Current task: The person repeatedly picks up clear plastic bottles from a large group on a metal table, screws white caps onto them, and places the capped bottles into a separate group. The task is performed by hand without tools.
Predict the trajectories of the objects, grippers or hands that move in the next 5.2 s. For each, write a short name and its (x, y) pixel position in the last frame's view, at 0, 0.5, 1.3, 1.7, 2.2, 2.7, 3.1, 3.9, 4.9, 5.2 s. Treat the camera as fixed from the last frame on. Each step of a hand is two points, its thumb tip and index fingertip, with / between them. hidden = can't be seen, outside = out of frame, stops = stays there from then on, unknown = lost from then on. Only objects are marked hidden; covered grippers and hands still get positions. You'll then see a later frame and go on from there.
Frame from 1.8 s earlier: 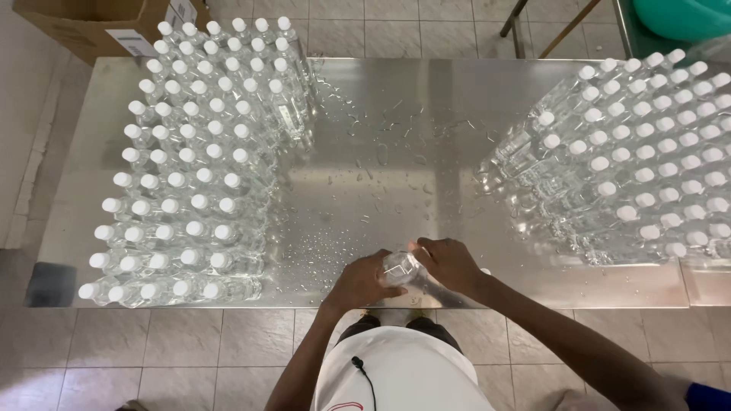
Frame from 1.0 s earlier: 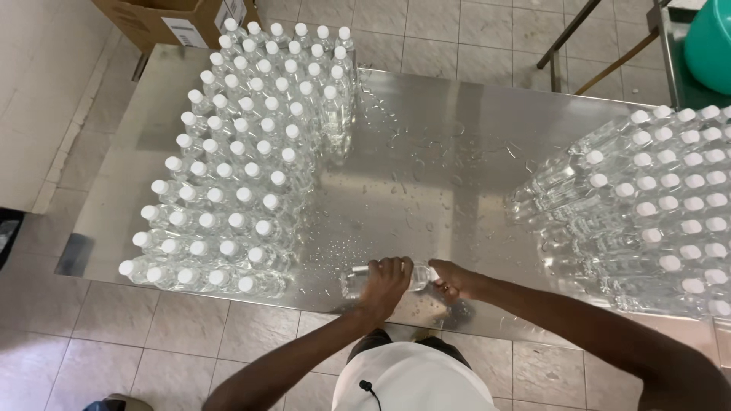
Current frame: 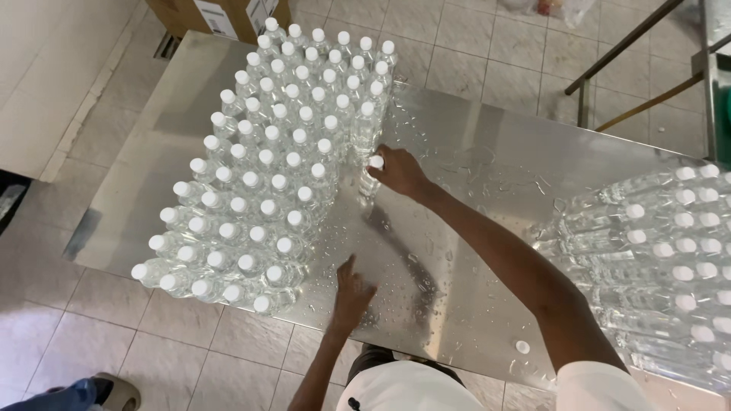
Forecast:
clear bottle with white cap: (370, 183) (353, 158) stops
clear bottle with white cap: (585, 245) (585, 245) (585, 245) (587, 239) (539, 247) (471, 277) (436, 291) (431, 300) (448, 333) (438, 356)
left hand: (378, 281)/(353, 253) (373, 300)/(361, 276) (534, 270)/(523, 241) (595, 248)/(578, 219) (551, 257)/(525, 230) (468, 257)/(465, 257) (442, 275)/(439, 274) (445, 307)/(440, 281) (460, 370)/(450, 326) (444, 380)/(462, 336)
right hand: (367, 168)/(375, 159) (348, 152)/(356, 127) (587, 403)/(583, 391) (584, 407)/(574, 395) (598, 379)/(590, 365) (560, 353)/(552, 340) (519, 342)/(512, 331) (491, 317)/(483, 299) (467, 315)/(479, 322) (474, 367)/(478, 335)

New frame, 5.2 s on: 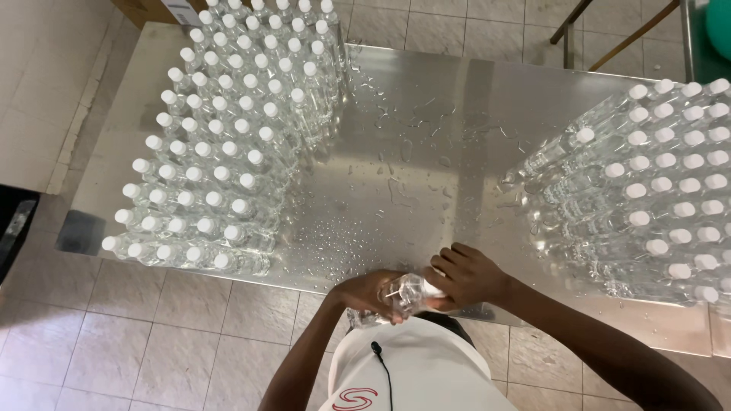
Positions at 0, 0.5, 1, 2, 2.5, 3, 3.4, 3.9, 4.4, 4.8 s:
clear bottle with white cap: (394, 298) (398, 266) (374, 244) (305, 141) stops
clear bottle with white cap: (548, 156) (548, 156) (548, 156) (548, 156) (548, 156) (548, 156) (533, 159) (482, 228) (488, 281) (484, 257)
left hand: (401, 319)/(421, 281) (410, 284)/(401, 252) (391, 258)/(391, 229) (346, 290)/(336, 276) (379, 234)/(374, 218) (549, 174)/(533, 134) (549, 170)/(535, 143) (500, 230)/(483, 211) (501, 296)/(486, 256) (492, 283)/(476, 243)
right hand: (425, 304)/(432, 276) (430, 236)/(445, 263) (411, 234)/(415, 235) (299, 134)/(300, 118) (434, 241)/(438, 223) (549, 349)/(543, 339) (571, 340)/(560, 331) (551, 239)/(543, 220) (521, 262)/(513, 248) (503, 240)/(524, 251)

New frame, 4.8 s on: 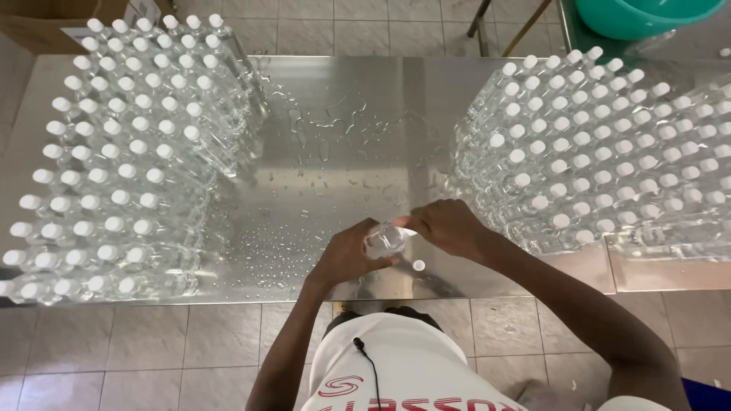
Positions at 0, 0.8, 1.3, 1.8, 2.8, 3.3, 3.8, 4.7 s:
clear bottle with white cap: (385, 241) (348, 274) (354, 263) (325, 290) (217, 185) stops
clear bottle with white cap: (475, 167) (475, 167) (475, 167) (475, 167) (475, 167) (475, 167) (475, 167) (421, 191)
left hand: (398, 264)/(384, 229) (362, 299)/(371, 271) (364, 284)/(355, 259) (343, 301)/(347, 271) (245, 197)/(228, 205) (249, 199)/(247, 202) (411, 186)/(408, 177) (414, 184)/(408, 181)
right hand: (402, 222)/(427, 230) (372, 278)/(381, 250) (370, 241)/(391, 251) (353, 265)/(371, 263) (210, 178)/(213, 163) (373, 238)/(370, 234) (416, 244)/(420, 227) (475, 292)/(471, 284)

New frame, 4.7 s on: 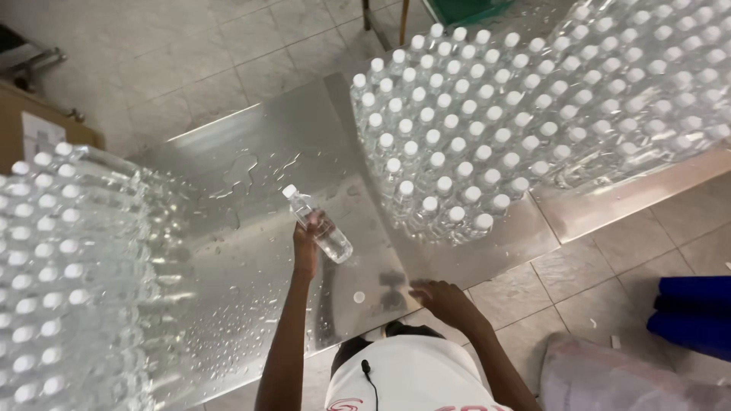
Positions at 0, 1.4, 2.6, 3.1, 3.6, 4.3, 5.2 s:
clear bottle with white cap: (320, 226) (305, 304) (250, 312) (244, 354) (250, 309) (274, 327) (324, 301)
left hand: (318, 218)/(317, 214) (296, 291)/(323, 289) (277, 326)/(270, 281) (279, 354)/(274, 322) (253, 287)/(268, 291) (299, 331)/(304, 300) (337, 323)/(337, 288)
right hand: (415, 300)/(412, 290) (337, 219)/(326, 214) (279, 304)/(268, 277) (275, 331)/(260, 305) (316, 324)/(318, 305) (310, 303)/(306, 279) (363, 282)/(368, 268)

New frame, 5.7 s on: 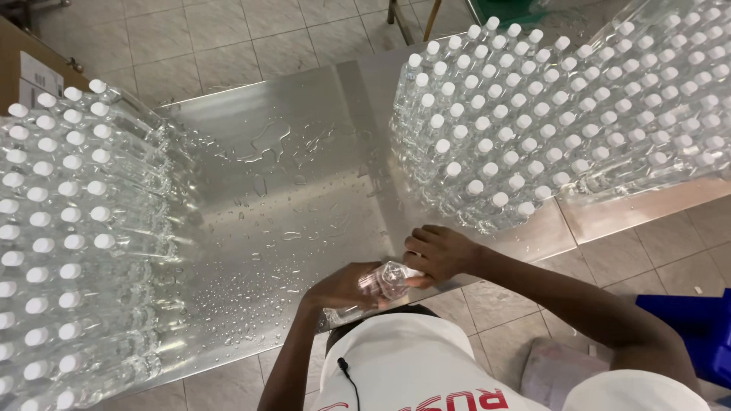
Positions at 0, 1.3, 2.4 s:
clear bottle with white cap: (377, 287) (323, 279) (161, 281)
left hand: (384, 304)/(392, 275) (331, 288)/(320, 265) (159, 292)/(160, 304)
right hand: (408, 282)/(409, 258) (344, 263)/(359, 267) (388, 289)/(389, 312)

